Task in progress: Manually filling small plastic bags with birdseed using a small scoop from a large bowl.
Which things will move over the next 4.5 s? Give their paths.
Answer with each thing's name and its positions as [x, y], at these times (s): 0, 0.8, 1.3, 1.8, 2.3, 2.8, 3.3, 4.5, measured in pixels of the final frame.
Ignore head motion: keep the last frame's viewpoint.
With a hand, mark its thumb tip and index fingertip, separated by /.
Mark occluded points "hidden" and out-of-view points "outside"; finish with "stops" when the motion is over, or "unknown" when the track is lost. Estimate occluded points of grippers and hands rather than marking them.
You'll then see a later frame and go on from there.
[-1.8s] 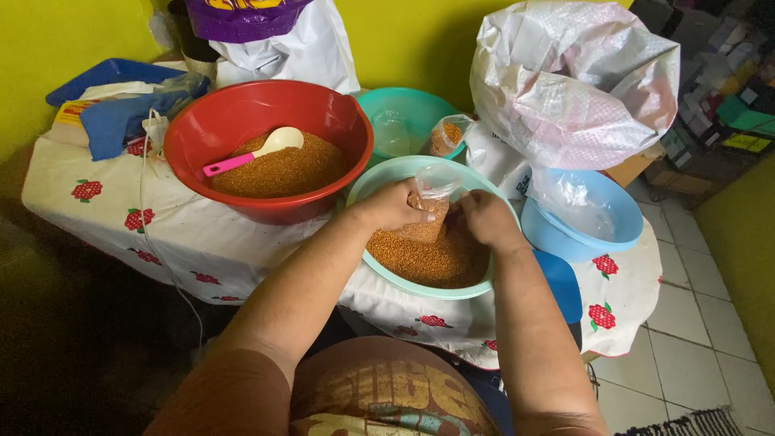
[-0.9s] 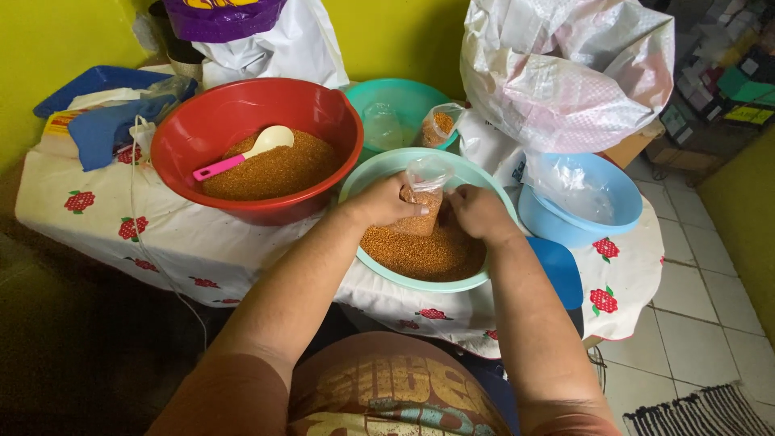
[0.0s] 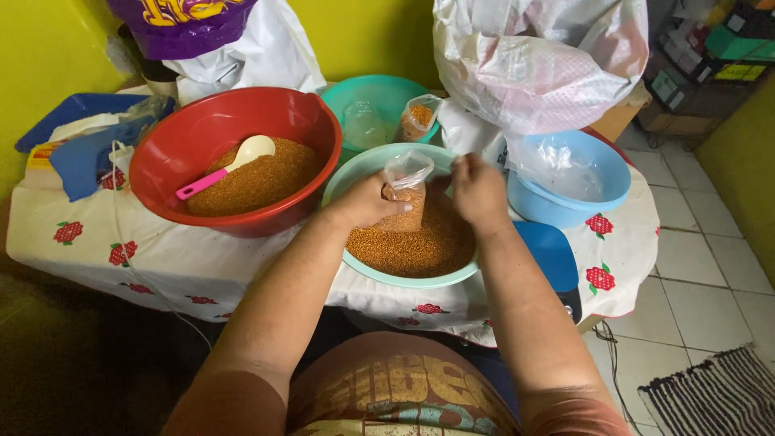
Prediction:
small dark red scoop: [446, 180] [447, 150] [433, 195] [452, 150] [435, 195] [439, 184] stops
left hand: [414, 209]/[400, 181] [414, 211]/[399, 180] [412, 202]/[399, 179] [417, 210]/[401, 183] [413, 218]/[395, 189] [406, 221]/[399, 195] [402, 220]/[398, 194] [408, 220]/[396, 193]
right hand: [457, 156]/[457, 166] [477, 153]/[461, 151] [445, 172]/[445, 183] [486, 151]/[467, 149] [432, 185]/[441, 188] [427, 171]/[439, 181] [437, 166]/[443, 180] [441, 165]/[447, 177]

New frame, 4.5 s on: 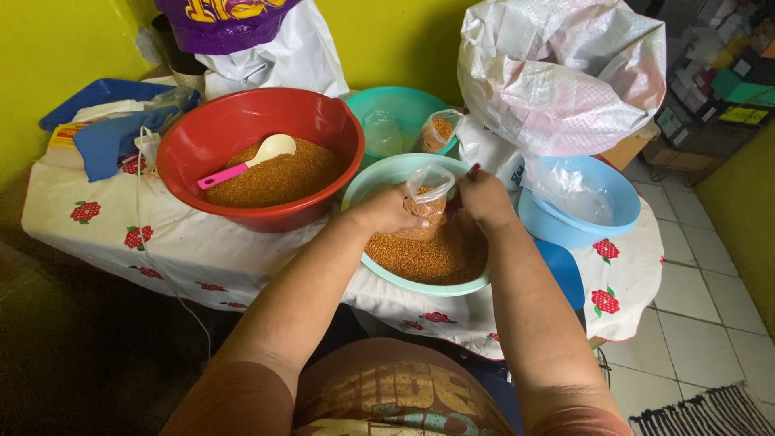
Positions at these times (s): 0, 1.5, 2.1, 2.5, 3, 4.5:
small dark red scoop: [458, 196] [476, 156] [469, 187] [476, 156] [457, 197] [484, 153]
right hand: [460, 176]/[464, 188] [503, 146]/[489, 149] [476, 164]/[479, 174] [499, 146]/[489, 148] [456, 181]/[459, 188] [521, 146]/[506, 148]

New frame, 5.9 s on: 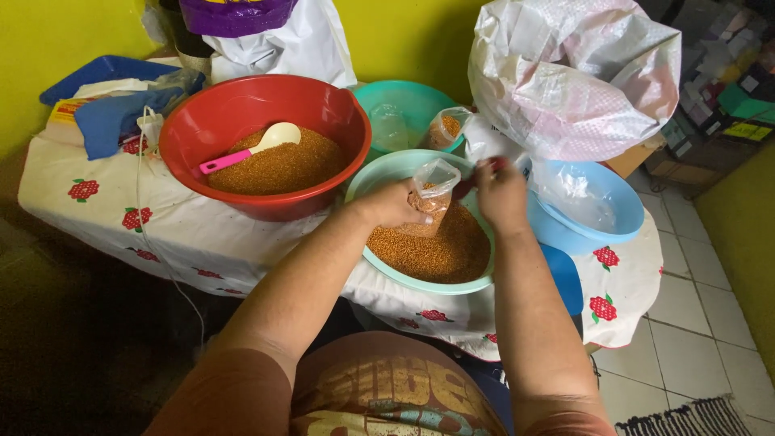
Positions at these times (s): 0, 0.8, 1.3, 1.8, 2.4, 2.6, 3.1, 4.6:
small dark red scoop: [473, 179] [451, 209] stops
left hand: [430, 226]/[418, 195] [433, 191]/[438, 179] [433, 188]/[438, 184] [409, 173]/[428, 169] [412, 175]/[421, 172] [392, 168]/[405, 148] [366, 329]/[370, 333] [334, 392]/[331, 395]
right hand: [481, 160]/[481, 168] [443, 196]/[444, 196] [442, 196]/[447, 198] [441, 193]/[443, 196] [448, 198]/[450, 200] [447, 200]/[447, 202] [446, 198]/[441, 201] [448, 193]/[444, 199]

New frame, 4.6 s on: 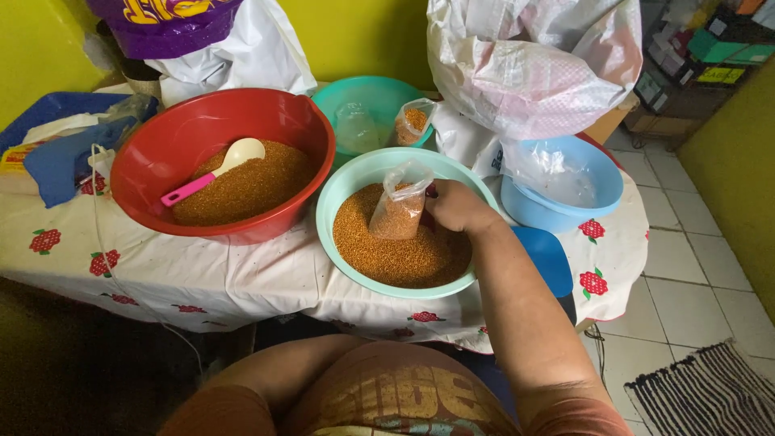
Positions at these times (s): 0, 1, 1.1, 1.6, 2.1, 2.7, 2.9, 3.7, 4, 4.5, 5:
small dark red scoop: [429, 206] [428, 203] [426, 203] [431, 207] [431, 206] hidden hidden [434, 221] [438, 204] [454, 175] [448, 155]
left hand: [338, 408]/[337, 409] [378, 332]/[366, 345] [379, 330]/[366, 343] [352, 216]/[373, 203] [377, 179]/[384, 185] [430, 200]/[425, 175] [404, 215]/[409, 181] [413, 244]/[397, 202] [398, 220]/[383, 190] [399, 222]/[382, 187] [404, 226]/[388, 187]
right hand: [422, 194]/[419, 199] [417, 195]/[414, 198] [416, 192]/[414, 194] [417, 196]/[417, 194] [423, 196]/[418, 196] [425, 205]/[419, 200] [423, 199]/[413, 191] [422, 193]/[434, 203] [436, 182]/[443, 195] [465, 153]/[461, 168] [466, 147]/[460, 147]

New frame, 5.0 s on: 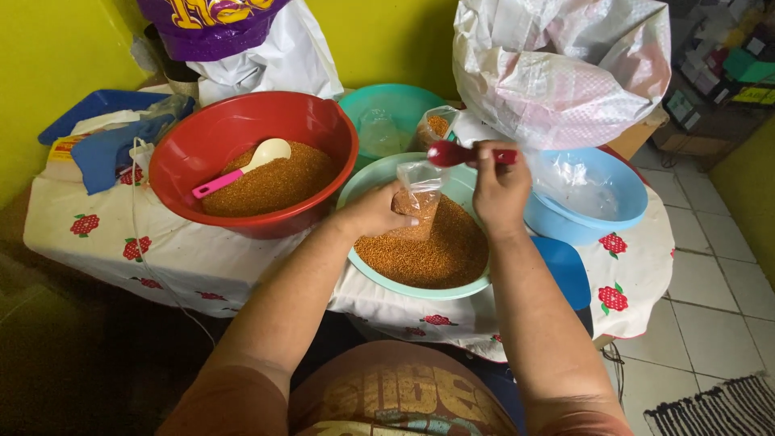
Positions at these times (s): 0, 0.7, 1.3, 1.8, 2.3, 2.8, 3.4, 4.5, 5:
small dark red scoop: [466, 155] [464, 186] [471, 165] [464, 186] [471, 157] [455, 199] [478, 151] [476, 160] [458, 197]
right hand: [484, 148]/[479, 148] [463, 169]/[468, 179] [481, 154]/[477, 156] [472, 166]/[468, 175] [494, 148]/[484, 148] [456, 182]/[460, 190] [507, 146]/[498, 146] [497, 149]/[490, 152] [461, 174]/[465, 182]

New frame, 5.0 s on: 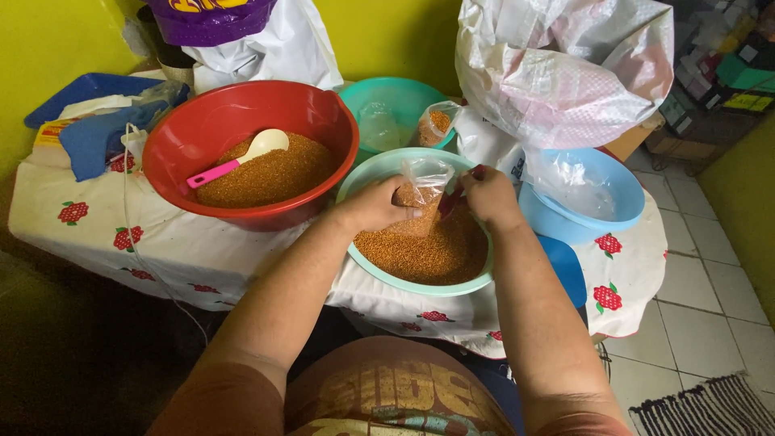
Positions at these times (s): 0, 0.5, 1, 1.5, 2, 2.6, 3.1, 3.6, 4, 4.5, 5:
small dark red scoop: [458, 194] [472, 151] [449, 204] [480, 164] [478, 158] [468, 185] [482, 150] [450, 205] [463, 191] [483, 148] [449, 212]
right hand: [462, 170]/[465, 179] [499, 146]/[495, 143] [447, 184]/[453, 189] [501, 147]/[494, 156] [494, 146]/[491, 149] [480, 158]/[475, 171] [512, 140]/[503, 144] [448, 183]/[452, 189] [468, 164]/[472, 174] [508, 140]/[502, 145] [446, 183]/[458, 196]

